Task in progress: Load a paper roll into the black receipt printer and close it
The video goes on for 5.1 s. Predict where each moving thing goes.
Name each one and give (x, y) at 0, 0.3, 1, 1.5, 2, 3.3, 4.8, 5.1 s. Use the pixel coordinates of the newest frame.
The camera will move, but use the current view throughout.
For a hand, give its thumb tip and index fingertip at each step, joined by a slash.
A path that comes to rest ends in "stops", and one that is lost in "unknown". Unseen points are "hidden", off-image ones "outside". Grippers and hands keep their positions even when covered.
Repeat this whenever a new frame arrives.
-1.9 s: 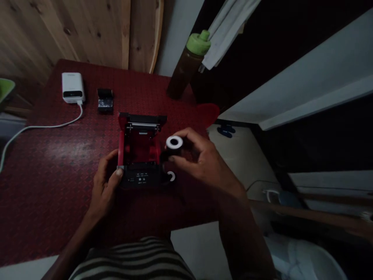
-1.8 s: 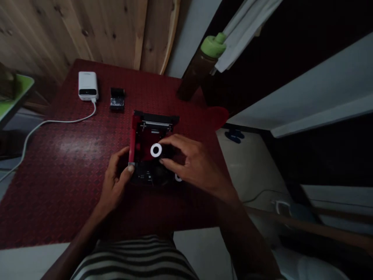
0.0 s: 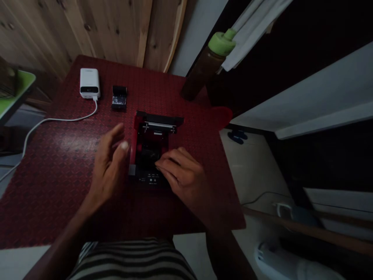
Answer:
black paper roll with white end and wide core: (149, 154) hidden hidden hidden hidden hidden (202, 134) (185, 141)
left hand: (127, 140)/(126, 125) (141, 108)/(144, 120) (143, 156)/(135, 139) (132, 164)/(131, 148) (135, 164)/(133, 148) (131, 167)/(132, 149) stops
right hand: (159, 162)/(153, 169) (165, 166)/(154, 168) (161, 174)/(151, 174) (170, 183)/(176, 165) (161, 186)/(180, 163) (148, 150)/(141, 150) (193, 140)/(195, 126) (179, 141)/(183, 136)

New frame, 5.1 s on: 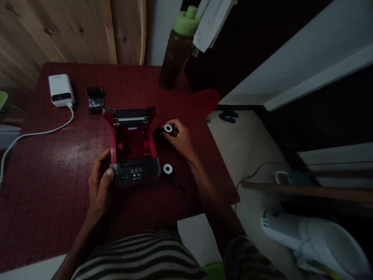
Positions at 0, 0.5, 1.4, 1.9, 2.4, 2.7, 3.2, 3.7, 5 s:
black paper roll with white end and narrow core: (167, 171) (167, 171) (135, 148) (132, 149) (130, 149) hidden hidden hidden hidden
left hand: (111, 166)/(113, 151) (112, 166)/(113, 150) (112, 167)/(113, 151) (113, 168)/(113, 150) (113, 166)/(114, 150) (108, 165)/(110, 150) (107, 115)/(111, 125) (118, 155)/(114, 138) (116, 164)/(113, 148)
right hand: (162, 133)/(165, 127) (175, 149)/(174, 144) (143, 150)/(135, 149) (135, 146)/(131, 152) (136, 157)/(129, 165) (132, 153)/(131, 161) (143, 163)/(133, 165) (144, 166)/(133, 169) (148, 180)/(155, 162)

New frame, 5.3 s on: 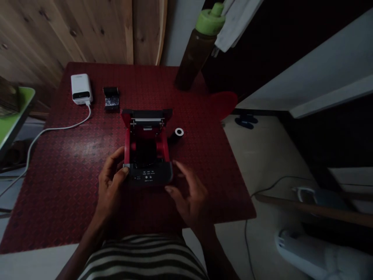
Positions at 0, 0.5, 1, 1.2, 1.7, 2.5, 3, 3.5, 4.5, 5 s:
black paper roll with white end and wide core: (178, 135) (178, 135) (178, 135) (178, 135) (178, 135) (197, 138) (145, 147) (145, 149) stops
black paper roll with white end and narrow core: (146, 152) (153, 151) (162, 151) (195, 158) (180, 168) stops
left hand: (128, 165)/(126, 148) (125, 167)/(124, 148) (125, 167)/(124, 149) (124, 166)/(124, 149) (125, 166)/(126, 148) (125, 165)/(125, 148) (125, 167)/(125, 149) (126, 166)/(126, 149) (125, 167)/(125, 150) (119, 108)/(129, 119)
right hand: (168, 180)/(172, 162) (145, 148)/(138, 149) (163, 154)/(158, 147) (189, 164)/(190, 153) (189, 178)/(182, 159) (189, 144)/(189, 132) (150, 151)/(143, 150) (148, 148)/(143, 148) (147, 157)/(145, 165) (156, 165)/(147, 166)

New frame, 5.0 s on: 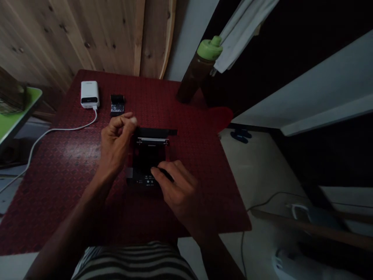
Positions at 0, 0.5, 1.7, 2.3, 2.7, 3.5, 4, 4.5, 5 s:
black paper roll with white end and wide core: (148, 156) (148, 156) (148, 156) (148, 156) (147, 154) (145, 149) (194, 132) (179, 145) (178, 145)
left hand: (131, 114)/(137, 125) (140, 156)/(132, 141) (133, 166)/(129, 148) stops
right hand: (160, 170)/(150, 170) (160, 173)/(149, 173) (172, 190)/(172, 177) (180, 177)/(174, 169) (149, 152)/(142, 152) (147, 154)/(143, 150) (188, 136)/(190, 128) (177, 150)/(177, 140) (184, 183)/(178, 172)

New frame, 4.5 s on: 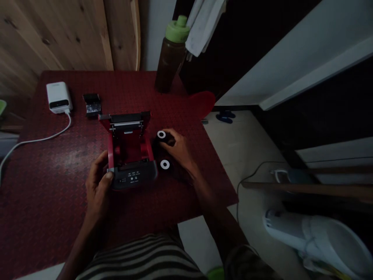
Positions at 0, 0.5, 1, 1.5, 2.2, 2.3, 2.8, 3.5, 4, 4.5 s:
black paper roll with white end and narrow core: (165, 166) (165, 167) (178, 160) (123, 152) (122, 153) (119, 153) (123, 154) hidden hidden hidden
left hand: (111, 169)/(109, 152) (111, 169)/(109, 152) (111, 169)/(109, 152) (110, 171)/(109, 154) (111, 170)/(110, 154) (111, 170)/(110, 154) (109, 165)/(110, 153) (109, 143)/(108, 141) (116, 158)/(110, 142) (113, 166)/(108, 150)
right hand: (160, 143)/(159, 133) (171, 173)/(165, 164) (174, 167)/(172, 156) (133, 154)/(128, 156) (134, 157)/(122, 162) (135, 160)/(123, 166) (134, 159)/(130, 167) (143, 168)/(136, 172) (144, 170)/(136, 173) (154, 179)/(156, 162)

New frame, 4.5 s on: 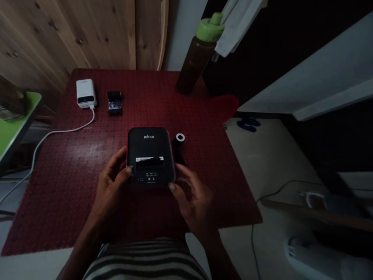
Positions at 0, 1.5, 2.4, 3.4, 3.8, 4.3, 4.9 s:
black paper roll with white end and wide core: (179, 140) (179, 140) (179, 140) (179, 140) (179, 140) (179, 140) (169, 145)
black paper roll with white end and narrow core: hidden (148, 152) hidden (184, 174) stops
right hand: (172, 182)/(175, 165) (178, 155)/(165, 149) (149, 150)/(147, 151) (180, 177)/(175, 170) (200, 175)/(192, 166) (176, 144)/(177, 136) (171, 154)/(163, 142)

